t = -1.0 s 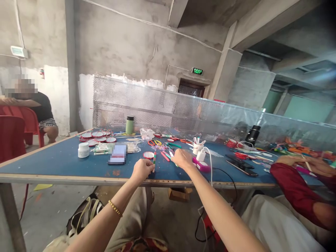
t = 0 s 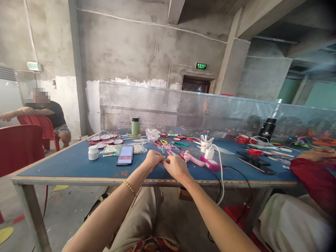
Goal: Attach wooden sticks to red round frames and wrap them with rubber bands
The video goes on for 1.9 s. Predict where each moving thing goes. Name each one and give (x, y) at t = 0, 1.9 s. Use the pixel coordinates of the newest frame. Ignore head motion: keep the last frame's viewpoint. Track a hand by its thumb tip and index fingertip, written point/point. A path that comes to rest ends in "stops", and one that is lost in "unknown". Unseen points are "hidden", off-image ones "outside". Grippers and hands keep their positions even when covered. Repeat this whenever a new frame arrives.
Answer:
left hand: (165, 158)/(163, 161) (165, 170)/(165, 167)
right hand: (163, 160)/(165, 166) (195, 155)/(198, 164)

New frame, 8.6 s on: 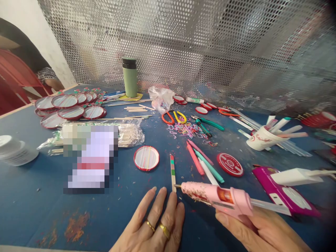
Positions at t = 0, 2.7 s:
left hand: (173, 227)/(183, 207) (143, 170)/(150, 150)

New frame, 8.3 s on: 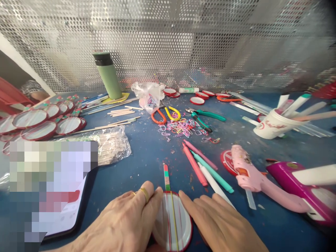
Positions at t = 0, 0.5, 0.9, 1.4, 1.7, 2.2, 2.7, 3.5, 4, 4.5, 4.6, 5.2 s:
left hand: (164, 230)/(164, 201) (162, 237)/(163, 205) (159, 241)/(161, 215) (157, 244)/(161, 214) (158, 242)/(162, 212) (158, 248)/(161, 217) (159, 240)/(161, 212) (160, 248)/(162, 216) (160, 248)/(163, 214) outside/(166, 195) outside/(164, 192) (157, 240)/(160, 188)

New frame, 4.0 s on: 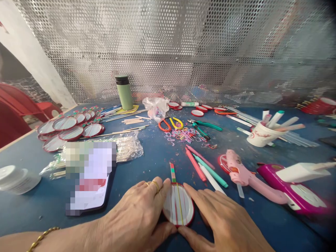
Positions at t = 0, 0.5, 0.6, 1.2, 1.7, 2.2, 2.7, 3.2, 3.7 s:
wooden stick with colored stripes: (173, 176) (174, 176) (173, 177) (175, 175) (184, 166) (183, 164) (181, 165) (162, 180) (166, 177)
red round frame with rubber bands: (177, 205) (177, 205) (177, 204) (180, 203) (184, 195) (182, 193) (178, 196) (156, 212) (162, 206)
left hand: (170, 221)/(171, 199) (167, 229)/(174, 184) (166, 230)/(172, 182) (169, 212)/(169, 178) (177, 195)/(172, 205) (174, 192)/(169, 202) (175, 190)/(171, 203) (183, 220)/(184, 221) (179, 230)/(180, 241)
right hand: (183, 218)/(182, 189) (180, 221)/(183, 187) (181, 219)/(183, 188) (187, 214)/(185, 187) (187, 209)/(197, 179) (184, 213)/(200, 182) (181, 225)/(203, 188) outside/(175, 182) (161, 237)/(174, 189)

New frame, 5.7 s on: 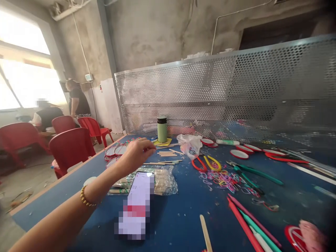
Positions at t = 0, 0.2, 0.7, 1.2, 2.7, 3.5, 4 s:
short plain wooden stick: hidden hidden hidden hidden (185, 149) (215, 154) (236, 180)
green-handled cutting pliers: (251, 175) (251, 175) (251, 175) (251, 175) (220, 148) (225, 168) (252, 209)
left hand: (153, 149)/(154, 151) (165, 157)/(166, 161) (167, 160)/(168, 159) (165, 154)/(166, 156) (197, 158)/(193, 164) (227, 165)/(212, 180) (245, 197)/(227, 197)

